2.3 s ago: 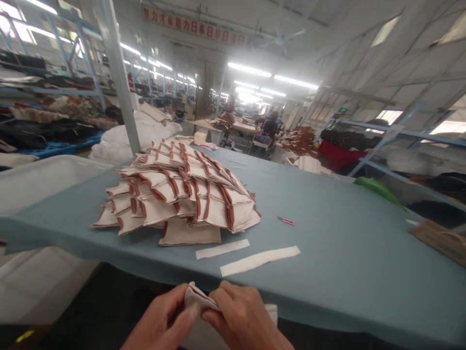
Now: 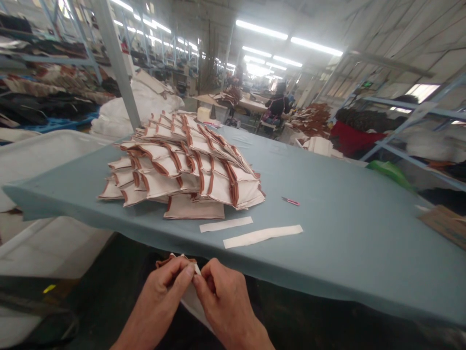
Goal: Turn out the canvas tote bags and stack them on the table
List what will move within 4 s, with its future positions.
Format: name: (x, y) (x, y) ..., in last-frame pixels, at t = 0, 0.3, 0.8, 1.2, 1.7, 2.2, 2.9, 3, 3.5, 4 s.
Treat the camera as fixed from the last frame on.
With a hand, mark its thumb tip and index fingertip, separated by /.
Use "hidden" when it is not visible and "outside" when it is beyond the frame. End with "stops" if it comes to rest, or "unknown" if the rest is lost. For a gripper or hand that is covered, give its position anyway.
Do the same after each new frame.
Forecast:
cream canvas tote bag with brown trim: (191, 297) (192, 293) (189, 293) (188, 294) (186, 294) (202, 299) (189, 312) (187, 313) (177, 317) (173, 322)
short white fabric strip: (226, 225) (226, 225) (226, 225) (232, 221) (217, 225) (233, 245) (236, 246) (233, 252) (231, 260) (205, 285)
right hand: (195, 272)/(201, 288) (195, 283)/(203, 302) (211, 239)/(209, 233) (205, 227)/(208, 225) (216, 214)/(214, 227) (258, 213)/(244, 223) (272, 207)/(268, 210) (270, 217)/(265, 219) (266, 219)/(266, 228) (188, 265)/(198, 279)

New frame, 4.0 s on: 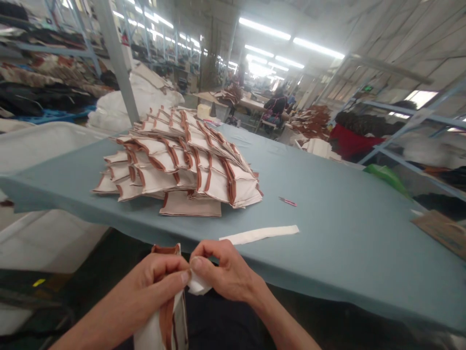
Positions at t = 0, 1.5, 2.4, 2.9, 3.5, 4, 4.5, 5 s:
cream canvas tote bag with brown trim: (164, 319) (154, 314) (169, 304) (157, 294) (165, 292) (167, 290) (168, 295) (163, 326)
short white fabric strip: (198, 282) (177, 284) (167, 277) (168, 292) (178, 267) (182, 268) (172, 285) (161, 305)
left hand: (195, 282)/(186, 299) (149, 265)/(149, 291) (168, 260)/(168, 294) (166, 260)/(162, 292) (167, 257)/(157, 292) (171, 262)/(175, 280) (166, 270)/(179, 273) (158, 269)/(161, 290)
right hand: (181, 261)/(191, 276) (175, 267)/(189, 285) (176, 264)/(191, 277) (173, 276)/(184, 291) (173, 262)/(181, 274) (175, 260)/(183, 274) unknown

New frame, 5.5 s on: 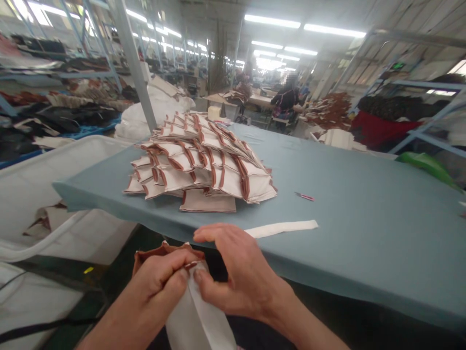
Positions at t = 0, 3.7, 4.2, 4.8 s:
cream canvas tote bag with brown trim: (191, 313) (157, 303) (192, 290) (203, 289)
right hand: (201, 267)/(193, 250) (185, 319)/(194, 306) (206, 269)/(219, 278) (206, 260)/(220, 264)

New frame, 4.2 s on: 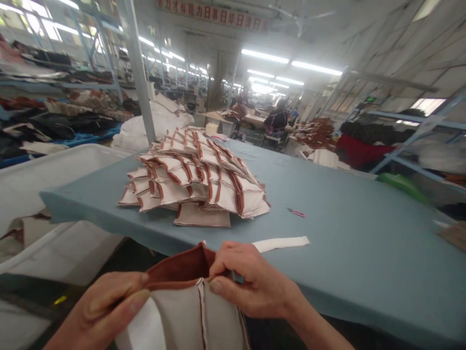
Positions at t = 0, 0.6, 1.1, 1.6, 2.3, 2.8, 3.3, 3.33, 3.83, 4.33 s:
cream canvas tote bag with brown trim: (191, 306) (201, 305) (198, 321) (194, 322) (181, 334) (191, 336) (193, 334) (193, 334) (191, 336) (179, 340)
right hand: (206, 284)/(216, 295) (206, 275)/(218, 280) (202, 277)/(214, 280) (198, 282)/(209, 285) (176, 311)/(200, 297) (197, 293)/(201, 292) (197, 299)/(206, 295) (197, 299)/(206, 295) (198, 296)/(204, 297) (193, 290)/(198, 297)

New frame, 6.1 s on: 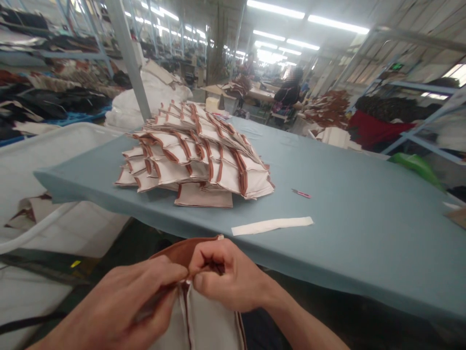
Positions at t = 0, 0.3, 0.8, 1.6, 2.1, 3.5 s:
cream canvas tote bag with brown trim: (198, 313) (188, 317) (190, 319) (200, 297) (202, 296) (210, 294)
right hand: (195, 285)/(201, 284) (203, 290)/(201, 296) (208, 301)/(204, 307) (198, 296)/(210, 296) (224, 266)/(225, 268) (206, 274)/(220, 267)

